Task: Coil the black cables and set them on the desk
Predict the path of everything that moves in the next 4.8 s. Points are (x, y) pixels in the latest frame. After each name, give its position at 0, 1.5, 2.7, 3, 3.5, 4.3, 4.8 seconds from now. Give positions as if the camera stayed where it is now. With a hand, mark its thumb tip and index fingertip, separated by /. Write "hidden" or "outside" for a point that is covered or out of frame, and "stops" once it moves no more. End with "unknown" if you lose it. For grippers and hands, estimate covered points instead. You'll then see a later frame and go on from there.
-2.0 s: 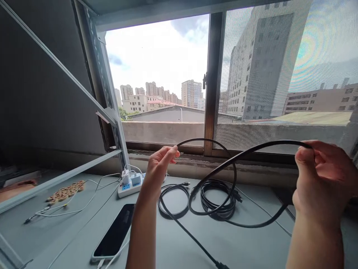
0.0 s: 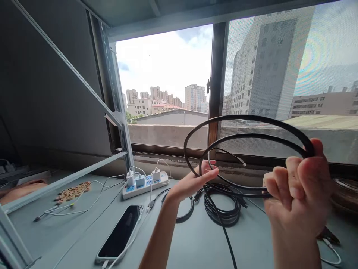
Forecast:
black cable: (246, 155) (217, 161) (229, 154) (216, 153) (219, 158) (221, 163) (213, 167)
right hand: (296, 155)/(299, 143) (231, 151)/(235, 148) (249, 165)/(255, 148) (230, 151)/(227, 147) (230, 155)/(239, 136) (232, 152)/(238, 140) (220, 161)/(226, 140)

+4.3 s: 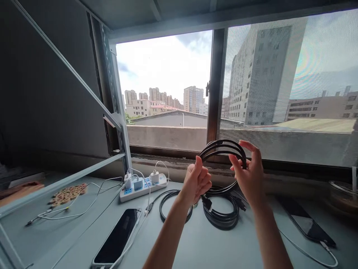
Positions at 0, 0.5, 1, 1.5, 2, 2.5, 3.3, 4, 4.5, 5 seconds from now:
black cable: (222, 166) (215, 171) (214, 166) (216, 170) (223, 175) (225, 193) (222, 200) (218, 204) (222, 208) (222, 208)
left hand: (198, 157)/(195, 183) (190, 167)/(178, 188) (185, 153)/(182, 175) (191, 152)/(187, 174) (207, 156)/(198, 174) unknown
right hand: (231, 155)/(238, 143) (220, 165)/(226, 143) (227, 159)/(233, 151) (226, 160)/(226, 165) (244, 152)/(230, 150) (232, 182)/(227, 176) (227, 196)/(226, 188) (218, 194)/(219, 190) (226, 217)/(221, 213) (233, 228)/(229, 228)

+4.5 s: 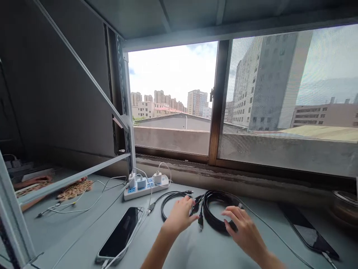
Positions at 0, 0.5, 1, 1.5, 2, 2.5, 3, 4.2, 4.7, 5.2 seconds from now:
black cable: (177, 208) (176, 203) (182, 188) (211, 171) (210, 166) (196, 172) (224, 177) (241, 164) (230, 169) (217, 166)
left hand: (198, 216)/(197, 207) (185, 210)/(183, 216) (182, 178)/(185, 185) (212, 150)/(219, 152) (214, 150)/(212, 156) (214, 150)/(215, 167) (217, 156)/(218, 172) (187, 144)/(193, 158) (217, 156)/(222, 176) (212, 152)/(216, 159)
right hand: (226, 218)/(221, 214) (233, 229)/(229, 229) (230, 225)/(227, 226) (208, 171)/(203, 168) (208, 174)/(204, 160) (219, 171)/(214, 171) (247, 153)/(242, 160) (314, 159)/(307, 148) (244, 163)/(246, 160) (235, 160)/(228, 152)

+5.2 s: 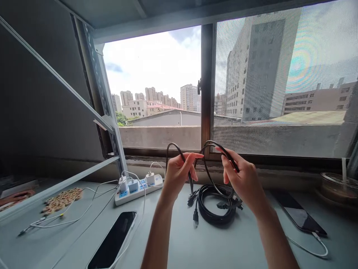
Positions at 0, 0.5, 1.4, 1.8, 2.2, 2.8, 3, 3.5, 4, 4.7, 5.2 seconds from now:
black cable: (206, 164) (203, 172) (218, 168) (212, 180) (230, 166) (226, 174) (234, 160) (212, 171) (208, 170) (213, 164) (210, 172)
left hand: (196, 152)/(203, 158) (208, 159)/(204, 184) (194, 151)/(188, 172) (199, 156)/(193, 173) (218, 164)/(221, 184) (223, 172)/(227, 192) (215, 160)/(219, 160) (200, 156)/(200, 147) (201, 153)/(194, 167) (194, 150)/(192, 165) (195, 149)/(190, 167)
right hand: (222, 157)/(216, 149) (202, 180)/(203, 155) (226, 160)/(234, 140) (217, 165)/(214, 153) (240, 158)/(246, 144) (235, 175)/(240, 161) (252, 163)/(260, 152) (222, 156)/(221, 151) (219, 155)/(221, 151) (225, 151)/(226, 157) (242, 146)/(220, 146)

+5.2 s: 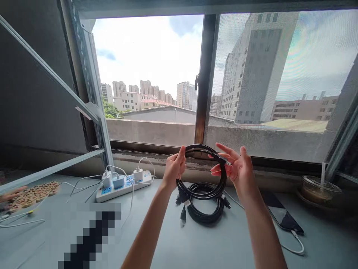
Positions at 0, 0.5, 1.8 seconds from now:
black cable: (202, 172) (203, 184) (202, 200)
left hand: (188, 147)/(180, 166) (191, 156)/(188, 170) (189, 197)/(187, 192)
right hand: (236, 147)/(214, 146) (212, 163)/(207, 156) (218, 197)/(215, 185)

